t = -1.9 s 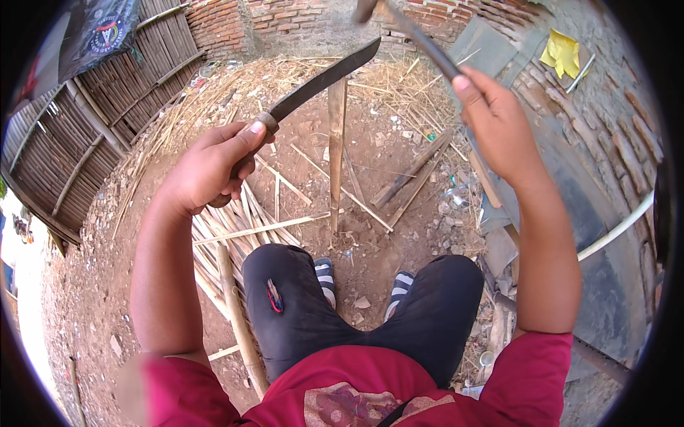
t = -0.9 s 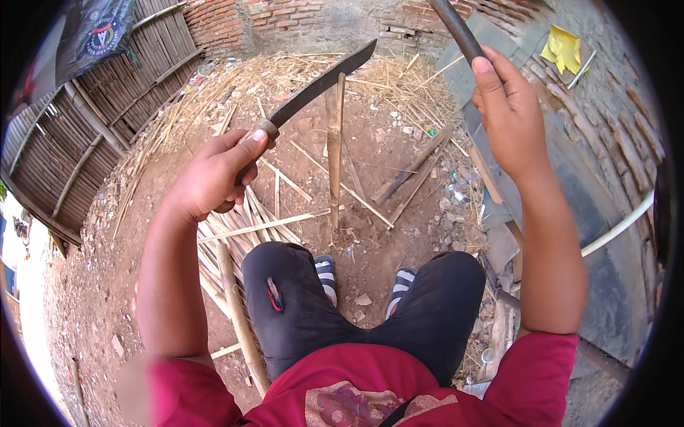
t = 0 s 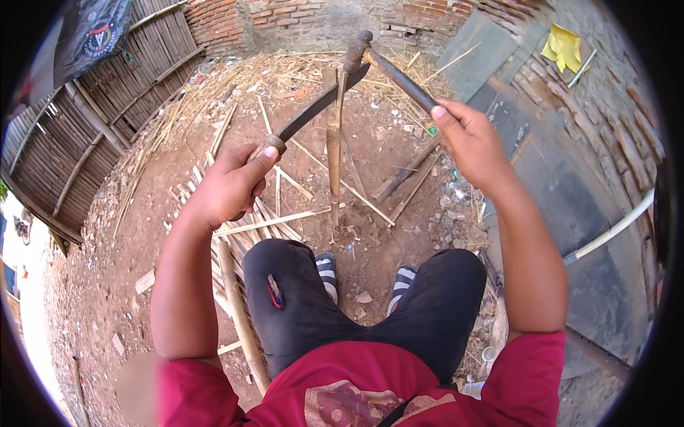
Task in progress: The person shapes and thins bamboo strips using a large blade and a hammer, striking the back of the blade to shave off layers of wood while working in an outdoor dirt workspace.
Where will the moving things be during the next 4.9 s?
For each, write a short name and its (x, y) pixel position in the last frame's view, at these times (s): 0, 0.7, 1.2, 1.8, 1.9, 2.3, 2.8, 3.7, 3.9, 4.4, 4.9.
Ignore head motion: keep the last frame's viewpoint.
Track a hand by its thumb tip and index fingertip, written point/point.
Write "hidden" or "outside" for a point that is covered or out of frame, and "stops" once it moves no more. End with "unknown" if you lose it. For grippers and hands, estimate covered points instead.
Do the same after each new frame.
machete with wooden handle: (305, 116) (307, 123) (308, 129) (302, 128) (297, 128) (307, 135) (305, 139) (310, 140) (308, 141) (313, 140) (308, 145)
hammer with dark handle: (398, 76) (398, 85) (416, 65) (394, 104) (390, 109) (390, 83) (410, 65) (394, 102) (422, 64) (394, 107) (401, 87)
left hand: (275, 150)/(272, 170) (278, 155)/(279, 169) (281, 163)/(282, 175) (281, 163)/(283, 176) (275, 162)/(279, 176) (283, 167)/(284, 180) (284, 171)/(286, 185) (290, 172)/(290, 185) (288, 172)/(289, 187) (294, 170)/(292, 185) (289, 176)/(288, 190)
right hand: (438, 102)/(433, 102) (435, 117)/(430, 114) (444, 107)/(435, 106) (425, 136)/(424, 130) (426, 136)/(425, 130) (424, 120)/(421, 114) (431, 121)/(426, 111) (431, 130)/(426, 124) (437, 116)/(430, 106) (421, 144)/(419, 136) (428, 129)/(420, 122)

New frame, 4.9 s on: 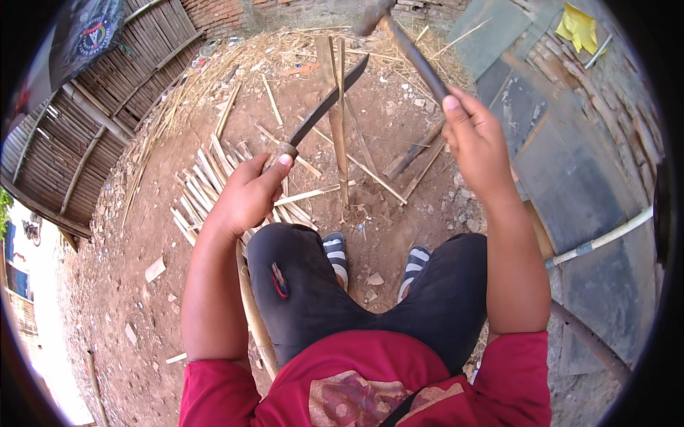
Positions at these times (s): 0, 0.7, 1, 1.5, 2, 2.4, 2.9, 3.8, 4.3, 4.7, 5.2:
hammer with dark handle: (413, 53) (409, 81) (394, 79) (410, 70) (441, 54) (431, 55) (395, 96) (400, 73) (412, 62) (416, 65) (390, 96)
left hand: (289, 156)/(290, 171) (295, 153)/(297, 168) (302, 158)/(304, 172) (301, 156)/(301, 169) (295, 157)/(295, 171) (298, 157)/(297, 172) (295, 158)/(294, 173) (294, 158)/(291, 173) (292, 160)/(290, 176) (293, 158)/(291, 175) (303, 155)/(300, 172)
right hand: (445, 101)/(436, 93) (440, 117)/(436, 109) (426, 107)/(423, 96) (444, 113)/(438, 101) (459, 101)/(448, 91) (449, 102)/(442, 92) (426, 128)/(422, 119) (428, 108)/(422, 97) (434, 109)/(426, 95) (436, 109)/(426, 97) (423, 123)/(422, 106)

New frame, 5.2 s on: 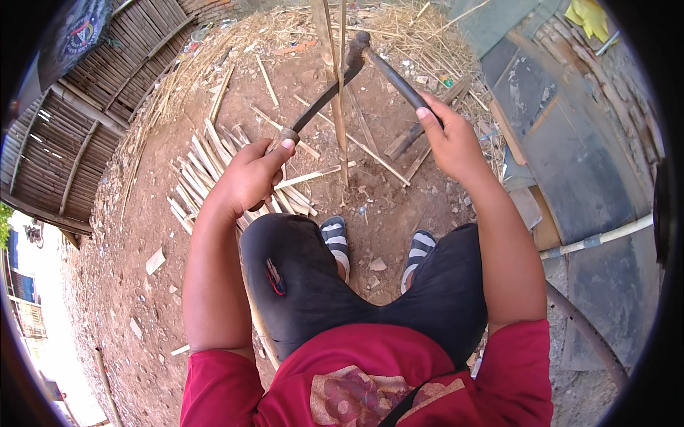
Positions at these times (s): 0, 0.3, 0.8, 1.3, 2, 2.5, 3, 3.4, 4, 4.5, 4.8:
machete with wooden handle: (309, 113) (311, 110) (313, 118) (313, 117) (307, 103) (317, 108) (318, 113) (321, 114) (315, 117) (317, 120) (318, 123)
hammer with dark handle: (389, 73) (407, 61) (396, 77) (424, 52) (417, 71) (436, 63) (412, 94) (414, 90) (405, 94) (402, 89) (397, 104)
long wide bamboo strip: (337, 97) (338, 97) (341, 98) (342, 94) (341, 93) (351, 95) stops
left hand: (292, 141)/(291, 159) (290, 139)/(288, 158) (295, 142)/(291, 161) (295, 157)/(278, 162) (265, 144)/(262, 131) (270, 146)/(269, 134) (272, 145)/(271, 134) (273, 149)/(272, 139) (270, 152)/(268, 143) (273, 152)/(273, 142) (274, 150)/(276, 143)
right hand: (427, 103)/(425, 84) (430, 103)/(428, 89) (424, 111)/(422, 98) (447, 96)/(433, 95) (444, 107)/(443, 110) (447, 110)/(444, 110) (438, 123)/(440, 125) (437, 123)/(439, 126) (423, 125)/(426, 130) (427, 122)/(428, 121) (418, 130)/(422, 129)

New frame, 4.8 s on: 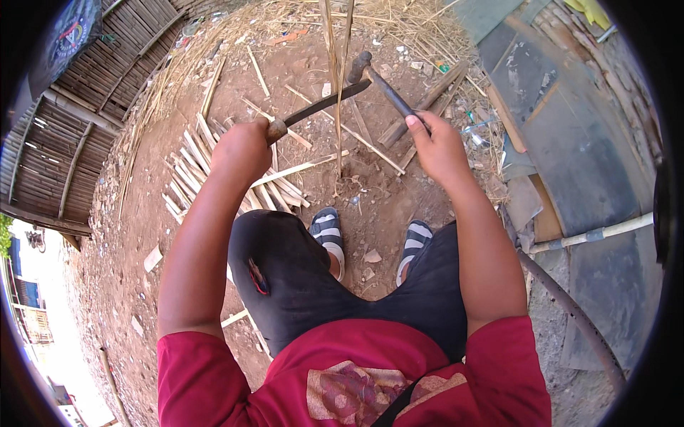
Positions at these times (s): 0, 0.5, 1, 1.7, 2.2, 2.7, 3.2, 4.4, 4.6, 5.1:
machete with wooden handle: (303, 113) (301, 113) (302, 119) (311, 120) (304, 124) (309, 126) (307, 131) (313, 134) stops
hammer with dark handle: (386, 90) (419, 55) (374, 100) (381, 100) (379, 93) (394, 73) (375, 103) (385, 99) (377, 104) (377, 82)
left hand: (258, 143)/(261, 135) (260, 149)/(259, 139) (262, 151)/(264, 140) (274, 155)/(275, 145) (274, 160)/(271, 152) (272, 160)/(274, 153) (272, 162)/(273, 155) (276, 163)/(280, 157) stops
right hand: (409, 117)/(414, 116) (429, 102)/(429, 102) (392, 126)/(403, 129) (394, 125)/(403, 133) (398, 120)/(406, 125) (405, 112)/(411, 117) (391, 122)/(401, 126) (392, 130)/(400, 133) (393, 128)/(402, 134) (390, 108)/(396, 123)

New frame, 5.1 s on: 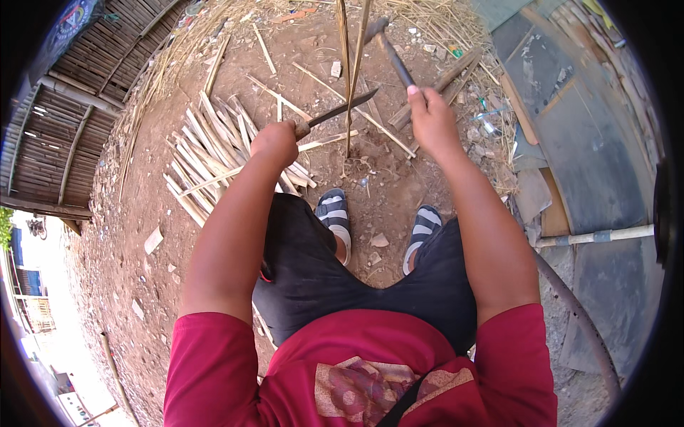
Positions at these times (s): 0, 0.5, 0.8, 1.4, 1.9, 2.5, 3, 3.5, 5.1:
hammer with dark handle: (395, 61) (422, 41) (399, 90) (400, 67) (388, 86) (380, 116) (395, 88) (395, 89) (388, 90)
long wide bamboo strip: (351, 73) (369, 70) (368, 73) (349, 80) (351, 81) (341, 78) (356, 82) (361, 87) (341, 81)
left hand: (286, 143)/(290, 136) (296, 135)/(301, 128) (298, 136)/(301, 127) (290, 137)/(294, 130) (291, 140)/(295, 133) (291, 144)/(292, 136) (296, 146)/(300, 138) (298, 150)/(301, 143) (297, 150)/(299, 144)
right hand: (410, 88)/(414, 104) (425, 72)/(425, 85) (408, 111)/(415, 120) (401, 98)/(406, 109) (393, 116)/(399, 127) (393, 129)/(401, 135) (402, 108)/(407, 121) (396, 114)/(402, 122) (389, 114)/(394, 122)

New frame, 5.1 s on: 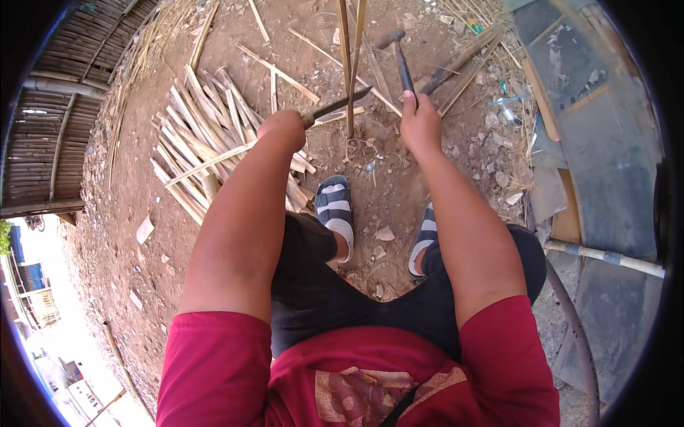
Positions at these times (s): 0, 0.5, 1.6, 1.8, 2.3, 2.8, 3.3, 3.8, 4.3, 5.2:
machete with wooden handle: (327, 109) (329, 112) (327, 122) (327, 121) (343, 110) (396, 135) (437, 100) (511, 66) (478, 131) (454, 158)
hammer with dark handle: (403, 68) (396, 67) (383, 115) (410, 109) (433, 126) stops
long wide bamboo strip: (351, 62) (355, 61) (345, 70) (347, 69) (369, 54) (436, 39) (436, 39) (436, 39) (438, 98) (433, 107)
left hand: (292, 136)/(294, 128) (294, 138)/(295, 130) (295, 145)/(296, 141) (295, 147)/(296, 142) (321, 144)/(313, 139) (361, 160)/(350, 147) (316, 95)/(301, 92) (316, 98)/(302, 86) (303, 101)/(299, 100) (331, 101)/(326, 100)
right hand: (404, 97)/(408, 106) (398, 96)/(401, 109) (393, 130)/(396, 140) (412, 127)/(413, 138) (343, 123)/(345, 144) (381, 140)/(376, 150) (442, 140)/(455, 140) (523, 130)/(537, 124) (478, 172)/(488, 161) (460, 196)/(468, 187)

